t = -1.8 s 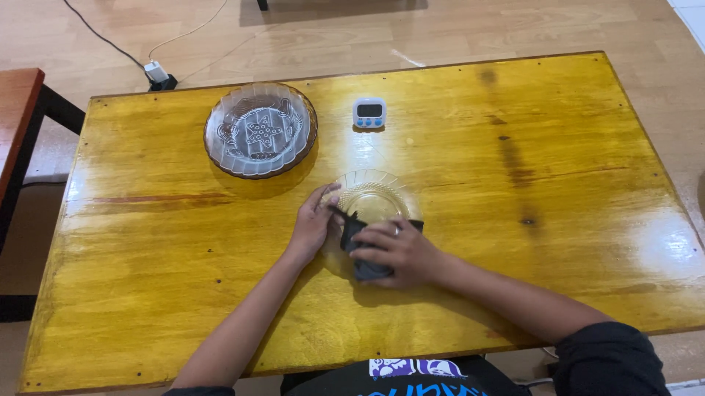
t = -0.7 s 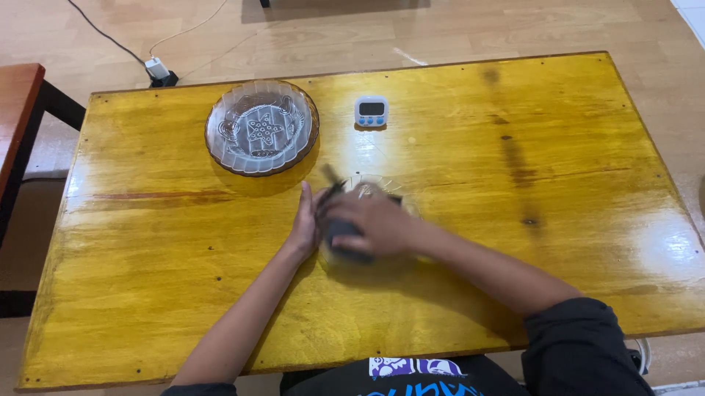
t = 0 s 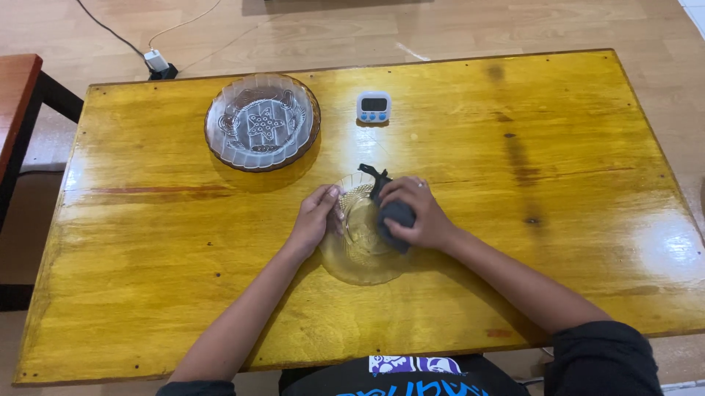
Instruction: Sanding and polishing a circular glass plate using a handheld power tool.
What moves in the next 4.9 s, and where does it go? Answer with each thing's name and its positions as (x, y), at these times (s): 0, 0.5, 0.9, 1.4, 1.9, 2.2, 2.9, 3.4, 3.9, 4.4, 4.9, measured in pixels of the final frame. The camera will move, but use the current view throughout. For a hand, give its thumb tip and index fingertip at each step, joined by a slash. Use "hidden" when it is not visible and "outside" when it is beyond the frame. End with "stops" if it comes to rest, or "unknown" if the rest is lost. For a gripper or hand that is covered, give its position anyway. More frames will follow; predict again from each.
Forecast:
dark grey polishing cloth pad: (393, 217) (385, 206) (392, 222) (369, 233) (374, 245) (373, 246) (367, 259) (379, 261) (376, 251) (378, 254) (379, 259)
right hand: (385, 230)/(384, 210) (373, 204)/(387, 190) (379, 228)/(391, 215) (371, 249)/(353, 220) (369, 259)/(361, 233) (369, 266)/(356, 238) (355, 277)/(349, 254) (368, 281)/(375, 263) (361, 264)/(364, 246) (367, 267)/(368, 250) (366, 273)/(367, 259)

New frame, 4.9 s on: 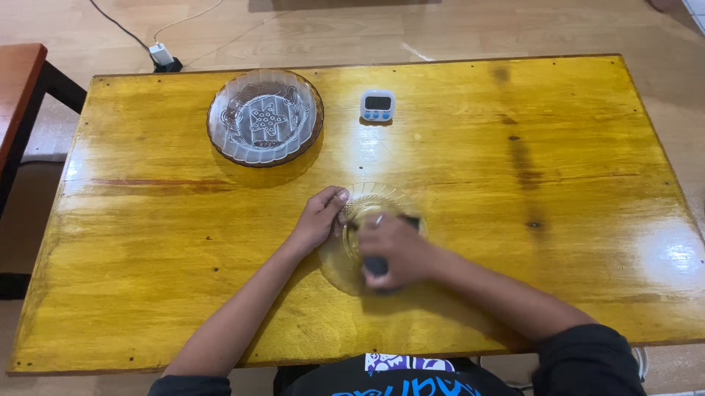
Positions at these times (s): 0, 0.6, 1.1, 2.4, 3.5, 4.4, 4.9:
dark grey polishing cloth pad: (379, 259) (373, 269) (375, 266) (371, 251) (363, 271) (364, 266) (367, 260)
right hand: (365, 272)/(367, 258) (360, 288)/(362, 271) (360, 280)/(362, 260) (356, 265)/(361, 247) (350, 291)/(351, 274) (346, 280)/(348, 261) (350, 271)/(352, 253)

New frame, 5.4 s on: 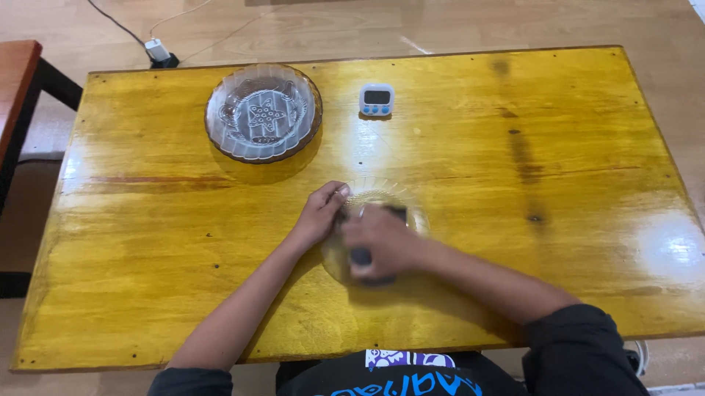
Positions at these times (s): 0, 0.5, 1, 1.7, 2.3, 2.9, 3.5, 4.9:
dark grey polishing cloth pad: (369, 250) (377, 224) (379, 228) (372, 247) (383, 220) (378, 228) (368, 255) (370, 246)
right hand: (353, 266)/(358, 251) (361, 236)/(367, 221) (364, 239)/(367, 220) (355, 264)/(357, 248) (365, 231)/(369, 216) (361, 237)/(367, 224) (349, 271)/(355, 254) (354, 262)/(359, 247)

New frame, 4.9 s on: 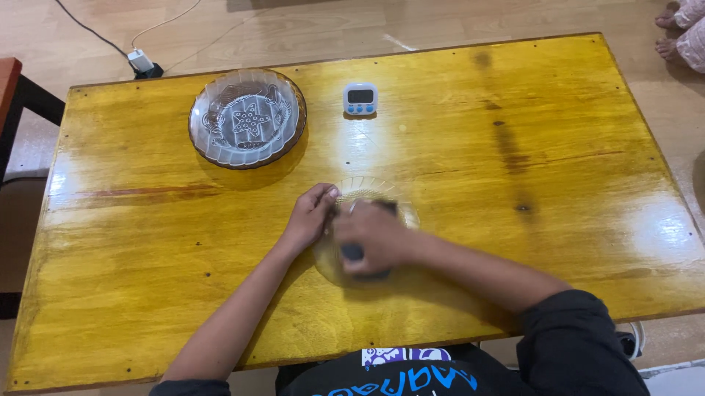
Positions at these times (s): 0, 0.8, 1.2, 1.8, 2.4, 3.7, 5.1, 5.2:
dark grey polishing cloth pad: (360, 246) (367, 223) (363, 236) (370, 217) (359, 255) (367, 236) (365, 236) (362, 243)
right hand: (345, 263)/(349, 248) (350, 233)/(355, 217) (345, 251)/(350, 235) (350, 225)/(356, 211) (341, 273)/(343, 258) (349, 250)/(350, 234) (349, 251)/(354, 233) (347, 257)/(353, 242)

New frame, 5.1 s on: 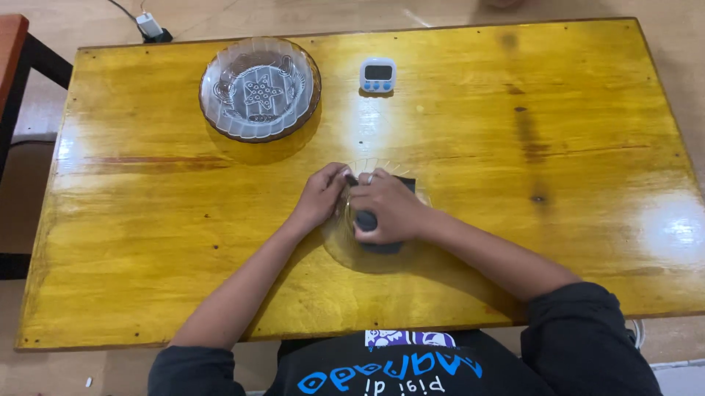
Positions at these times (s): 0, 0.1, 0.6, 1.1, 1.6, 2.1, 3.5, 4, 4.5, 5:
dark grey polishing cloth pad: (374, 218) (372, 225) (370, 233) (373, 227) (376, 219) (377, 217) (382, 205) (380, 207) (377, 222) (372, 242)
right hand: (358, 232)/(364, 215) (356, 238)/(362, 223) (356, 245)/(362, 231) (355, 240)/(362, 226) (358, 234)/(363, 215) (358, 226)/(364, 211) (364, 214)/(372, 200) (362, 216)/(371, 203) (360, 235)/(365, 217) (357, 259)/(357, 249)

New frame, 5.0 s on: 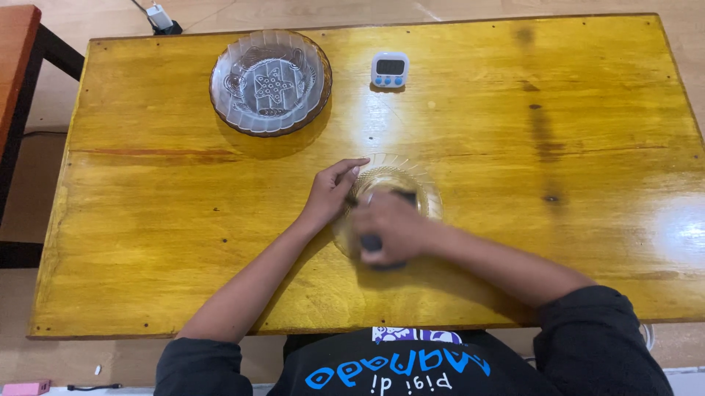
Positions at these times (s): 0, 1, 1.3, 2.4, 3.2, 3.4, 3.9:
dark grey polishing cloth pad: (379, 236) (372, 242) (387, 202) (369, 253) (401, 202) (386, 230) (396, 213)
right hand: (363, 254)/(363, 243) (358, 249)/(362, 234) (370, 210)/(377, 196) (356, 266)/(357, 247) (381, 207)/(392, 196) (369, 239)/(379, 227) (377, 221)/(385, 210)

